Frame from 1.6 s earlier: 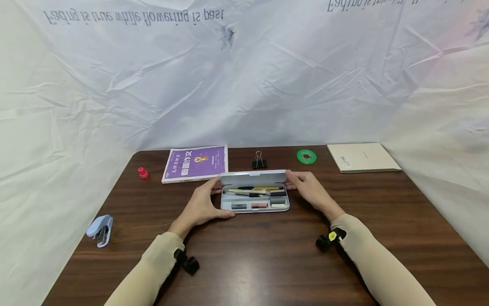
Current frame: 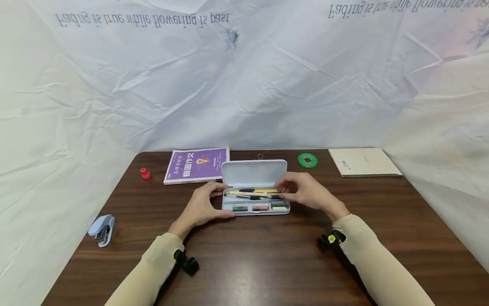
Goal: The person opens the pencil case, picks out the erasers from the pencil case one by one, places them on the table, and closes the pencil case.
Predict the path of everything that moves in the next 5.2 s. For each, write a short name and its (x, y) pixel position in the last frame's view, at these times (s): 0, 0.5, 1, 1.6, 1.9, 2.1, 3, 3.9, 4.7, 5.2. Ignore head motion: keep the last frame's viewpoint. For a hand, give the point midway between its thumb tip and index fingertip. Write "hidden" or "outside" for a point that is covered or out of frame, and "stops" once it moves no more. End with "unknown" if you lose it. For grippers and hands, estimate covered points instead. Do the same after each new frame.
black eraser: (277, 196) (277, 196) (298, 181) (339, 182) (343, 186) (343, 188) hidden (344, 187) stops
light pink eraser: hidden hidden (278, 195) (278, 195) (278, 195) (278, 195) (278, 195) (277, 194) (291, 178) (335, 177)
right hand: (280, 193) (279, 198) (303, 181) (344, 183) (347, 188) (347, 192) (321, 173) (276, 195) (292, 182) (336, 181)

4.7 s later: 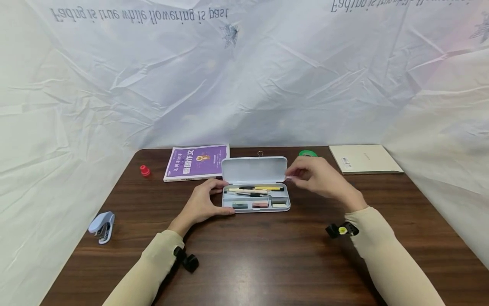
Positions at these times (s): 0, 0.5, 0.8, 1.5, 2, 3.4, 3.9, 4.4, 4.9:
light pink eraser: (291, 177) (335, 176) (347, 189) (349, 203) stops
gray eraser: (279, 201) (279, 201) (279, 201) (279, 201) (279, 201) (277, 202) (289, 187) (315, 175) (315, 180)
right hand: (291, 180) (336, 180) (351, 192) (351, 206) (337, 189) (277, 203) (292, 188) (320, 176) (319, 182)

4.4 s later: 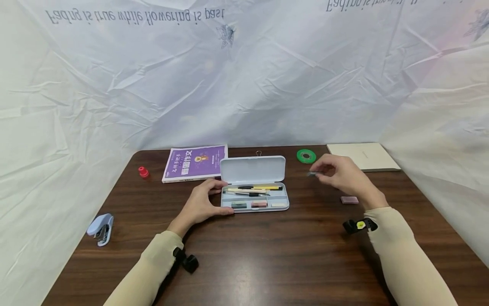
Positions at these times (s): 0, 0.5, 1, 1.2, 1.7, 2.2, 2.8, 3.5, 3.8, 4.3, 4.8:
gray eraser: (313, 173) (313, 179) (313, 186) stops
white eraser: (278, 205) (278, 205) (278, 205) (278, 205) (278, 205) (278, 205) (274, 205) (274, 203) (274, 202) (295, 178) (319, 188)
right hand: (318, 175) (317, 181) (314, 189) (314, 183) (300, 178) (280, 194) (275, 206) (275, 203) (274, 202) (298, 180) (322, 190)

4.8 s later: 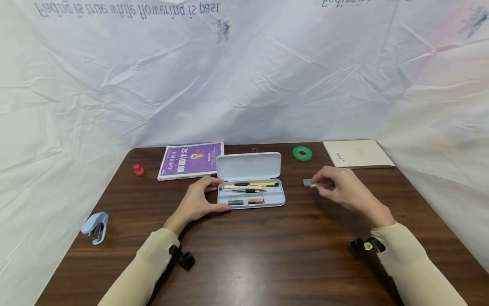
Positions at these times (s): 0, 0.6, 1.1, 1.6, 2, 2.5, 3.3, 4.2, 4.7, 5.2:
white eraser: (315, 185) (314, 198) stops
salmon pink eraser: (256, 201) (256, 201) (256, 201) (256, 201) (252, 201) (252, 201) (298, 177) (348, 206) (350, 213) (350, 213)
right hand: (319, 187) (315, 201) (308, 185) (269, 181) (252, 200) (251, 204) (304, 179) (352, 210) (352, 218) (337, 197)

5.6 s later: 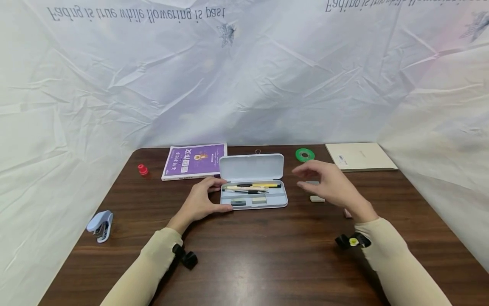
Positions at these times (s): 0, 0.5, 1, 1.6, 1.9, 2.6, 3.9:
white eraser: (259, 201) (259, 201) (256, 201) (270, 186) (297, 179) (346, 199) (358, 229)
right hand: (299, 180) (264, 188) (255, 202) (271, 187) (302, 180) (352, 204) (360, 233)

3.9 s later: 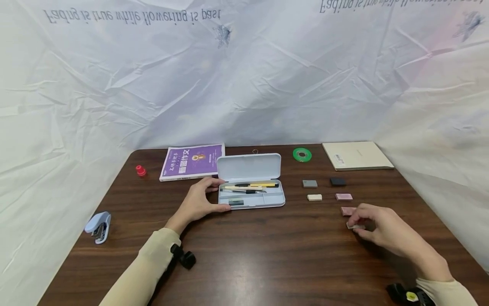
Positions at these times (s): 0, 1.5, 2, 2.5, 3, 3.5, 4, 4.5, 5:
dark teal eraser: (236, 202) (236, 202) (233, 203) (237, 195) (276, 180) (315, 192) (317, 206) (318, 211) (321, 208)
right hand: (356, 231) (245, 192) (233, 205) (237, 196) (282, 183) (320, 194) (321, 209) (320, 212) (300, 185)

